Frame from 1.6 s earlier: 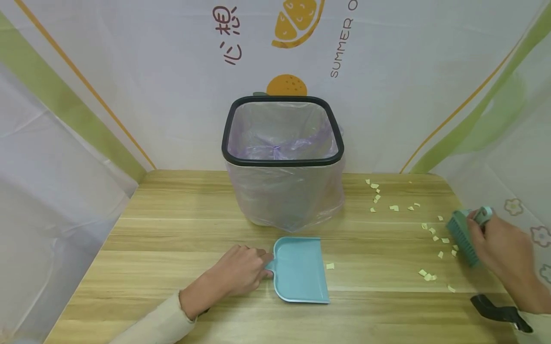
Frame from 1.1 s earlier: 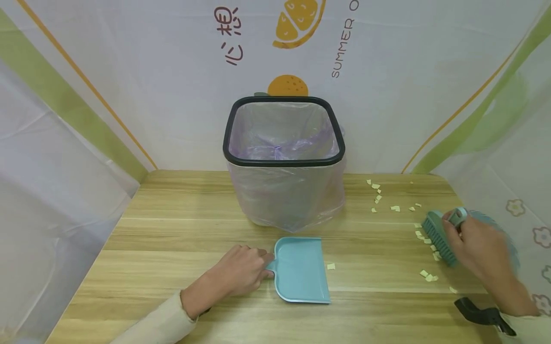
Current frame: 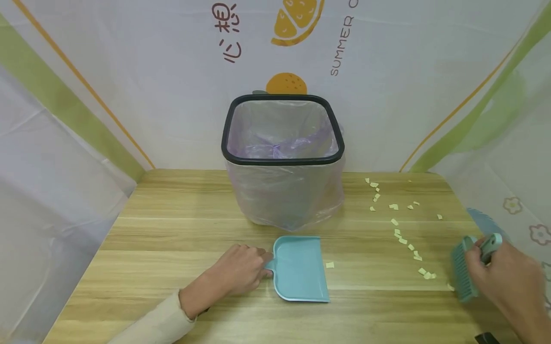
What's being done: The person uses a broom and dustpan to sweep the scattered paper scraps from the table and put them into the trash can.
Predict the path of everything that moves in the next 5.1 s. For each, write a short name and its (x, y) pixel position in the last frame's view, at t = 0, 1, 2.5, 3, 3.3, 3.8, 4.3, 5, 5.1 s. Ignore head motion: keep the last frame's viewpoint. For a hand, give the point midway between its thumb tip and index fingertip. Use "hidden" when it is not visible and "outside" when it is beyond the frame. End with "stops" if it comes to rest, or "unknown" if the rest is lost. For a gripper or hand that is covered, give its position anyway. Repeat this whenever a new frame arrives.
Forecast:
teal hand brush: (466, 269) (418, 247) (380, 233) (395, 231) (392, 236) (369, 244) (410, 254) (376, 250) (369, 250)
bunch of yellow paper scraps: (412, 250) (402, 250) (383, 250) (380, 252) (380, 252) (374, 258) (374, 260) (361, 257) (355, 256)
right hand: (480, 257) (429, 233) (382, 226) (397, 222) (393, 226) (373, 240) (413, 241) (377, 236) (370, 237)

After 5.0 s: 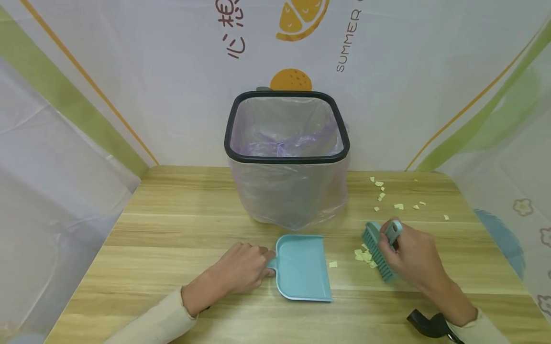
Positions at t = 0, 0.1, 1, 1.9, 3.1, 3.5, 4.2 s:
teal hand brush: (380, 250) (373, 250) (367, 256) (325, 252) (337, 250) (325, 259) (329, 259)
bunch of yellow paper scraps: (365, 257) (359, 256) (348, 262) (314, 261) (299, 265) stops
right hand: (381, 237) (374, 237) (367, 243) (325, 242) (336, 239) (328, 244) (334, 245)

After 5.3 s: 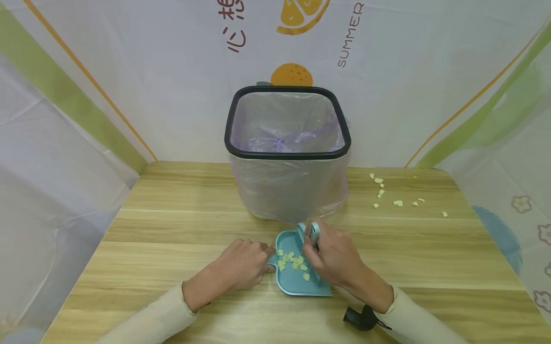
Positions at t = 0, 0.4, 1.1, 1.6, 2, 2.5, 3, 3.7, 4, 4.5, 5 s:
light blue dustpan: (302, 263) (302, 263) (303, 264) (307, 265) (306, 266) (309, 268) (310, 268) (313, 268) (314, 267) (316, 266) (318, 260)
teal hand brush: (309, 251) (310, 251) (346, 252) (350, 253) (350, 254) (350, 254) stops
right hand: (305, 240) (309, 238) (351, 238) stops

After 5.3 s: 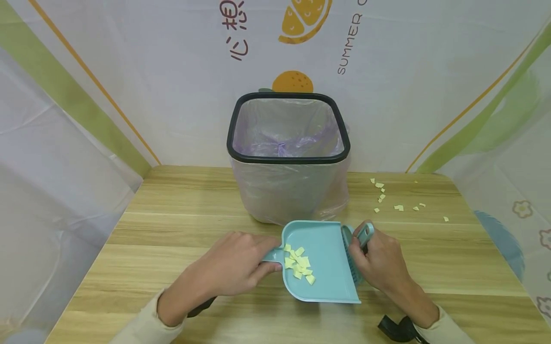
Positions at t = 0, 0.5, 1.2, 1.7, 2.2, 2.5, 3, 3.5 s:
light blue dustpan: (318, 262) (318, 257) (320, 249) (322, 243) (326, 228) (329, 217) (324, 184) (311, 151)
teal hand brush: (353, 254) (355, 252) (360, 243) (361, 242) (352, 278) (351, 271) (350, 258) (350, 257)
bunch of yellow paper scraps: (299, 263) (299, 259) (300, 252) (300, 246) (304, 232) (305, 220) (299, 190) (289, 159)
left hand: (275, 261) (277, 257) (276, 250) (275, 243) (277, 230) (275, 218) (263, 189) (260, 153)

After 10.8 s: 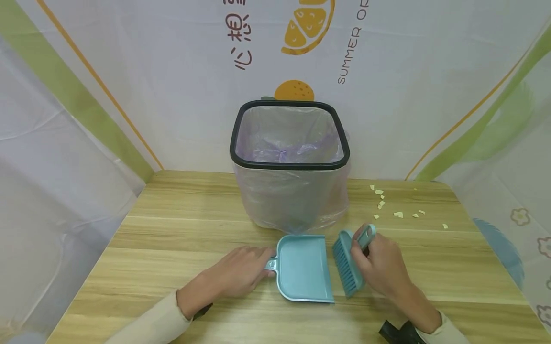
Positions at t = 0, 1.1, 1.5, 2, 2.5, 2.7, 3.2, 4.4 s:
teal hand brush: (348, 262) (406, 185) (392, 182) (383, 193) (394, 205) (422, 198) (441, 209) (372, 223)
bunch of yellow paper scraps: (389, 205) (389, 205) (389, 205) (385, 208) (382, 223) (382, 222) (382, 222) (369, 235)
right hand: (352, 243) (406, 179) (392, 180) (384, 194) (399, 205) (423, 195) (444, 198) (372, 218)

